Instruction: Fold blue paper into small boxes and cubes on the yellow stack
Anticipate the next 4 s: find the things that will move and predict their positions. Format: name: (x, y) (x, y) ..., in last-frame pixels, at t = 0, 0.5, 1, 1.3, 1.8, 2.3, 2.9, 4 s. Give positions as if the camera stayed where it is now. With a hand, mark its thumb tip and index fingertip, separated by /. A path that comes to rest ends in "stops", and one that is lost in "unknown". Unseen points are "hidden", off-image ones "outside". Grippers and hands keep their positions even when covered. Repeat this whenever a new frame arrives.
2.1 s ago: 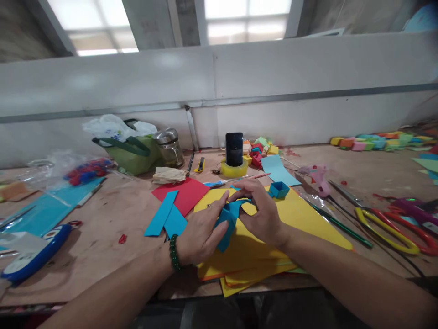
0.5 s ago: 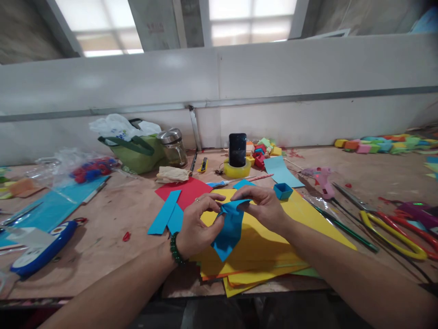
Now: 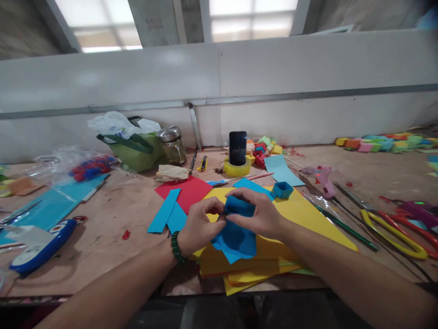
blue origami paper box: (235, 229) (236, 234) (228, 214) (229, 209) (228, 217) (231, 218) (227, 208) (236, 232)
right hand: (224, 211)/(220, 197) (226, 212)/(217, 203) (228, 200)/(226, 191) (226, 198)/(225, 198) (225, 203)/(225, 203) (225, 201)/(223, 198) (226, 196)/(225, 196) (226, 207)/(228, 206)

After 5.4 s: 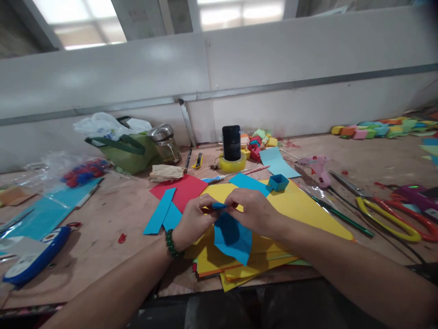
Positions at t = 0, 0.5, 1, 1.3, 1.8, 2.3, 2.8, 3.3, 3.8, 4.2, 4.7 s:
blue origami paper box: (232, 233) (229, 231) (227, 235) (226, 231) (223, 226) (229, 225) (226, 190) (222, 197) (228, 213) (225, 207) (222, 205)
left hand: (215, 209)/(218, 212) (216, 208)/(222, 209) (211, 213)/(224, 207) (214, 213)/(225, 202) (200, 191)/(217, 187) (204, 198)/(215, 183) (219, 200)/(219, 197) (209, 208)/(214, 210) (207, 209)/(223, 204) (202, 203)/(215, 189) (200, 203)/(215, 184)
right hand: (221, 205)/(222, 208) (222, 202)/(218, 208) (217, 207)/(220, 206) (220, 204)/(220, 205) (223, 200)/(222, 202) (230, 198)/(225, 200) (220, 199)/(221, 193) (213, 202)/(213, 189) (225, 199)/(215, 201) (228, 202)/(220, 201) (217, 202)/(221, 197)

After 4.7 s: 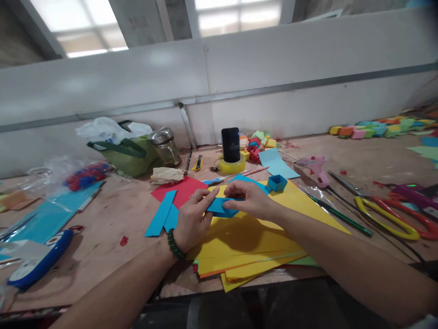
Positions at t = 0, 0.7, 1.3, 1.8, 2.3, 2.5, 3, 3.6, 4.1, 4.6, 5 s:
blue origami paper box: (222, 207) (220, 214) (223, 221) (227, 219) (228, 217) (228, 216) (227, 218) (219, 206) (216, 202) (219, 208) (216, 207)
left hand: (200, 205)/(214, 185) (205, 213)/(211, 203) (207, 218)/(208, 214) (211, 218)/(214, 214) (213, 213)/(217, 215) (213, 213)/(217, 214) (212, 214)/(219, 215) (210, 205)/(214, 210) (207, 200)/(208, 207) (214, 215)/(214, 215) (212, 201)/(210, 208)
right hand: (217, 204)/(221, 198) (217, 204)/(213, 205) (219, 209)/(205, 195) (220, 212)/(205, 191) (220, 211)/(211, 189) (222, 209)/(213, 197) (225, 211)/(221, 210) (216, 193)/(223, 191) (215, 200)/(218, 203) (215, 204)/(216, 207) (219, 197)/(216, 198)

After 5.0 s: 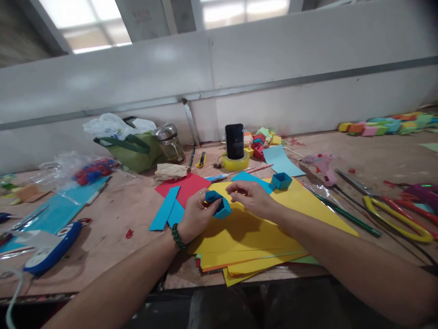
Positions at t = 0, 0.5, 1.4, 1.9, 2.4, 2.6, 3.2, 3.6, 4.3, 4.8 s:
blue origami paper box: (219, 204) (223, 213) (228, 219) (229, 217) (227, 212) (224, 210) (226, 215) (225, 213) (228, 203) (228, 203)
left hand: (215, 198)/(213, 204) (218, 204)/(212, 216) (221, 209)/(220, 221) (215, 207)/(219, 211) (213, 193)/(219, 191) (209, 185)/(223, 186) (209, 191)/(225, 185) (203, 193)/(227, 188) (227, 213)/(225, 182) (229, 212)/(233, 197)
right hand: (222, 194)/(219, 195) (218, 202)/(221, 206) (213, 205)/(216, 209) (219, 209)/(223, 207) (218, 204)/(221, 205) (217, 202)/(220, 204) (220, 206)/(217, 208) (224, 206)/(221, 208) (228, 193)/(224, 196) (226, 195)/(218, 194)

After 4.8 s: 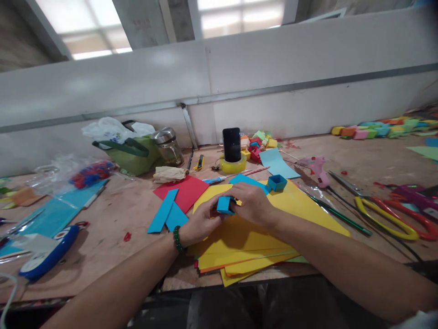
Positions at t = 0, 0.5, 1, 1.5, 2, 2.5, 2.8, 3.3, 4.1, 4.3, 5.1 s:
blue origami paper box: (225, 205) (224, 205) (227, 205) (227, 205) (226, 206) (225, 211) (224, 214) (226, 203) (239, 190) (237, 190) hidden
narrow blue paper strip: (162, 212) (162, 212) (162, 212) (162, 212) (162, 212) (162, 212) (162, 212) (162, 212) (169, 197) (166, 207) (169, 203)
wide blue paper piece: (177, 219) (177, 219) (177, 219) (177, 219) (177, 219) (177, 219) (177, 219) (177, 219) (177, 219) (177, 219) (170, 236)
left hand: (226, 213)/(230, 199) (226, 213)/(228, 197) (225, 215)/(226, 192) (226, 216)/(226, 192) (226, 217)/(223, 205) (224, 219)/(223, 213) (222, 218)/(225, 211) (221, 211)/(221, 191) (198, 201)/(190, 193) (191, 198)/(190, 198) (174, 168)/(177, 178)
right hand: (224, 197)/(216, 196) (224, 196)/(215, 196) (224, 199)/(217, 200) (225, 200)/(219, 201) (222, 196)/(220, 200) (218, 201)/(221, 207) (218, 205)/(220, 209) (223, 189)/(219, 191) (231, 179)/(225, 180) (229, 184)/(223, 185) (225, 193)/(219, 195)

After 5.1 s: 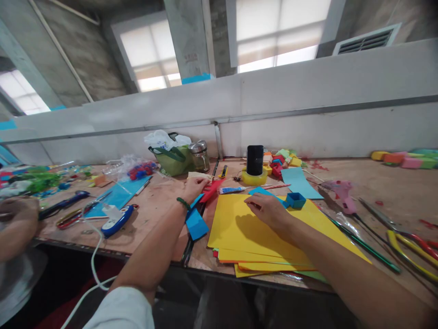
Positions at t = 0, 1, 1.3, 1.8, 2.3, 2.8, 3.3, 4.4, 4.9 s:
blue origami paper box: hidden (259, 199) (257, 196) (252, 193) (243, 197) stops
blue paper sheet: (260, 192) (260, 192) (260, 192) (260, 192) (262, 193) (266, 232) (261, 221) (260, 213) (260, 217)
red paper sheet: (211, 190) (213, 195) (219, 188) (221, 188) (223, 188) (216, 187) stops
narrow blue paper strip: (196, 201) (189, 208) (204, 193) (200, 201) (197, 202) stops
left hand: (204, 173)/(204, 182) (199, 205)/(199, 196) (204, 192)/(201, 188) (203, 173)/(204, 173) (212, 181)/(215, 180) (249, 243)/(249, 235) (242, 226)/(240, 234) (240, 217)/(232, 224) (244, 230)/(252, 232)
right hand: (244, 201)/(238, 202) (220, 251)/(226, 243) (234, 206)/(237, 200) (245, 197)/(248, 198) (263, 201)/(255, 197) (265, 241)/(265, 240) (270, 231)/(271, 237) (272, 225)/(284, 232) (267, 235)/(261, 233)

